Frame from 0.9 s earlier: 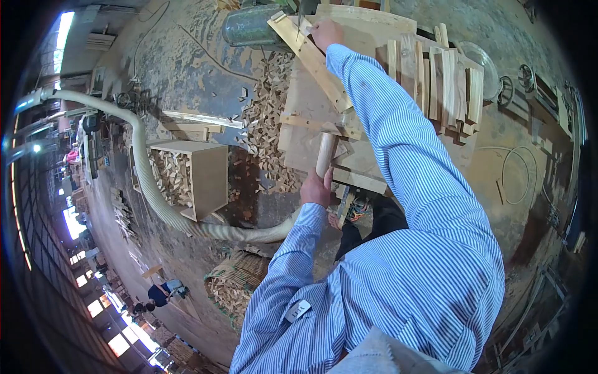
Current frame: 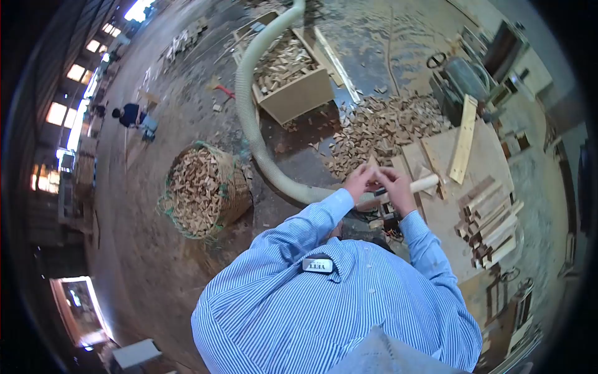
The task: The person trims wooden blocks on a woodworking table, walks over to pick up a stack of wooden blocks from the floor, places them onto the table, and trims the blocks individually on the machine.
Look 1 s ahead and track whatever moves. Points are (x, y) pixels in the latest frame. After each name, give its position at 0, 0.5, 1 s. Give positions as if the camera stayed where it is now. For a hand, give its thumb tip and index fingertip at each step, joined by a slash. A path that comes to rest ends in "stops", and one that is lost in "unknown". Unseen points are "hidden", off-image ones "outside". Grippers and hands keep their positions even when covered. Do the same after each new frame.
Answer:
small wooden offcut: (374, 165) (272, 238) (267, 132)
left hand: (370, 166)/(375, 166) (273, 236)/(276, 242) (259, 141)/(269, 144)
right hand: (379, 175)/(378, 171) (344, 188)/(352, 186) (339, 186)/(352, 186)

